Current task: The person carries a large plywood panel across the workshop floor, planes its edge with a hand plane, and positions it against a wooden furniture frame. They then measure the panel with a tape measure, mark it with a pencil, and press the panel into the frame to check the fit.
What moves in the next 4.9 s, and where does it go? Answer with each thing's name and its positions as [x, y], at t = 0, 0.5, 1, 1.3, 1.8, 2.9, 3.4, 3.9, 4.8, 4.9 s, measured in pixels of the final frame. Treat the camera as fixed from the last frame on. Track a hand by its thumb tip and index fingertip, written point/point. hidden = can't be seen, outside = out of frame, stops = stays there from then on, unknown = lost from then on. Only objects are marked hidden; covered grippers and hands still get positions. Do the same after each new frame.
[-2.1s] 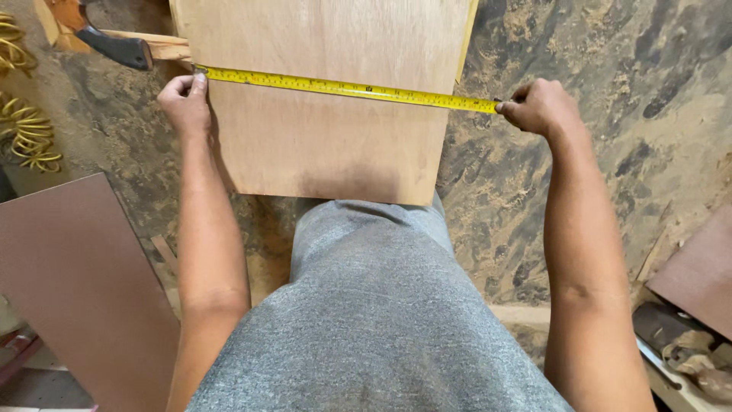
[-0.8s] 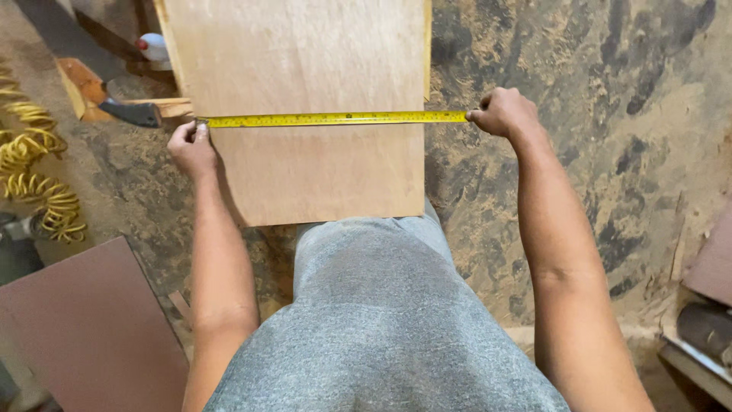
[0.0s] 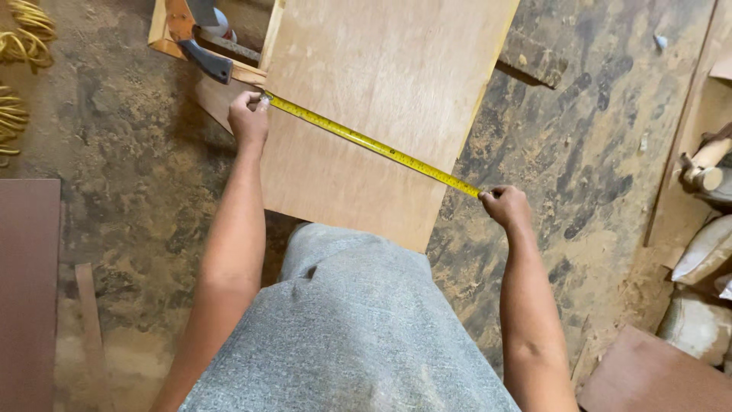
yellow tape measure: [380, 148] [385, 153] [388, 152] [385, 152] [378, 156] [366, 164] [371, 157] [372, 156] [465, 175] [474, 172]
left hand: [265, 98]/[260, 95] [275, 100]/[271, 99] [277, 102]/[274, 101] [274, 102]/[271, 99] [267, 106]/[263, 100] [250, 101]/[248, 101] [258, 92]/[256, 92] [260, 91]/[256, 87] [383, 156]/[361, 135] [382, 153]/[359, 135]
right hand: [482, 194]/[490, 193] [490, 205]/[496, 209] [497, 203]/[505, 208] [492, 202]/[499, 210] [482, 207]/[490, 208] [459, 214]/[469, 211] [463, 209]/[471, 206] [465, 206]/[472, 205] [513, 253]/[511, 258] [515, 250]/[514, 255]

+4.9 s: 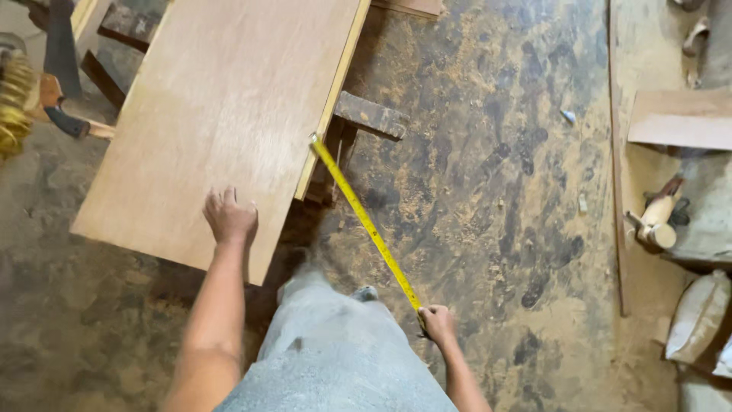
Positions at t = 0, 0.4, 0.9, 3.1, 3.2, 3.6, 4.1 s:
yellow tape measure: [369, 227] [373, 154] [349, 60] [321, 48] [302, 41] [381, 8] outside
left hand: [254, 204]/[231, 188] [245, 169]/[236, 171] [301, 19]/[275, 4] unknown
right hand: [419, 307]/[422, 313] [439, 228]/[442, 240] [434, 98]/[442, 110] [400, 62]/[406, 69] [400, 61]/[405, 69] [481, 36]/[486, 45] outside

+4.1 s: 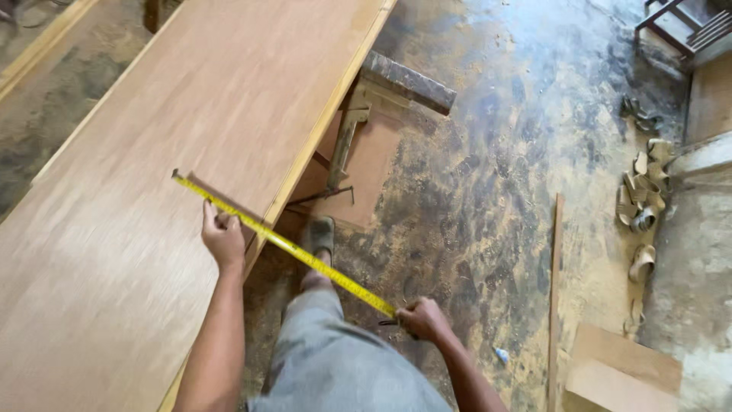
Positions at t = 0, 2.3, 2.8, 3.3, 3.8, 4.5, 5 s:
yellow tape measure: [293, 248] [382, 6] [395, 4] outside [411, 13] outside outside
large plywood panel: [172, 189] [172, 189] [172, 189] [172, 189] [172, 189] [172, 189] outside
right hand: [400, 312]/[405, 322] [436, 20]/[438, 29] [434, 15]/[439, 27] [430, 14]/[429, 24] [491, 22]/[501, 26] outside outside

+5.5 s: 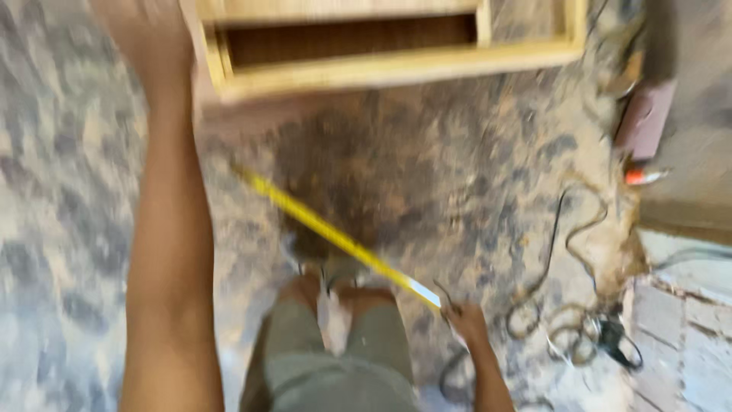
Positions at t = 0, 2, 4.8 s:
yellow tape measure: [349, 244] outside [578, 17]
right hand: [442, 305]/[447, 315] [452, 8]/[456, 13] [577, 17]/outside

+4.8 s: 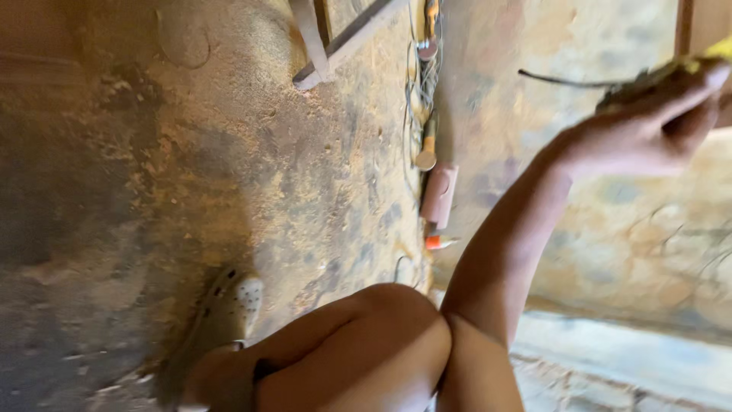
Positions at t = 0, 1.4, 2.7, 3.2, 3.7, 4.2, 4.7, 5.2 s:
yellow tape measure: [663, 78] [666, 68] hidden hidden hidden [684, 70] [677, 81] [668, 94]
left hand: [721, 52]/[720, 28] outside/[701, 16] unknown
right hand: [709, 76]/[715, 60] [729, 60]/[698, 49] unknown

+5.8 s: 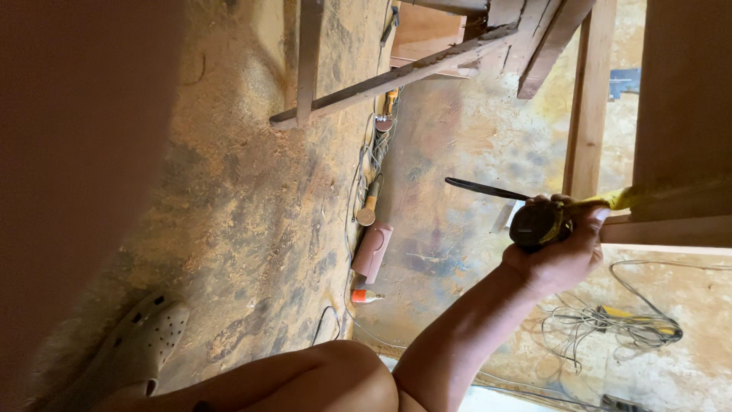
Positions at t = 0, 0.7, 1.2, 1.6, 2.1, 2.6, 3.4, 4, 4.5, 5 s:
yellow tape measure: [549, 220] [553, 215] [546, 163] [452, 236] hidden hidden hidden hidden hidden hidden
left hand: [556, 194]/[562, 190] [572, 201]/[561, 200] outside unknown
right hand: [611, 212]/[581, 202] [615, 212]/[586, 200] [551, 169]/[528, 163] [356, 115]/[349, 124] unknown

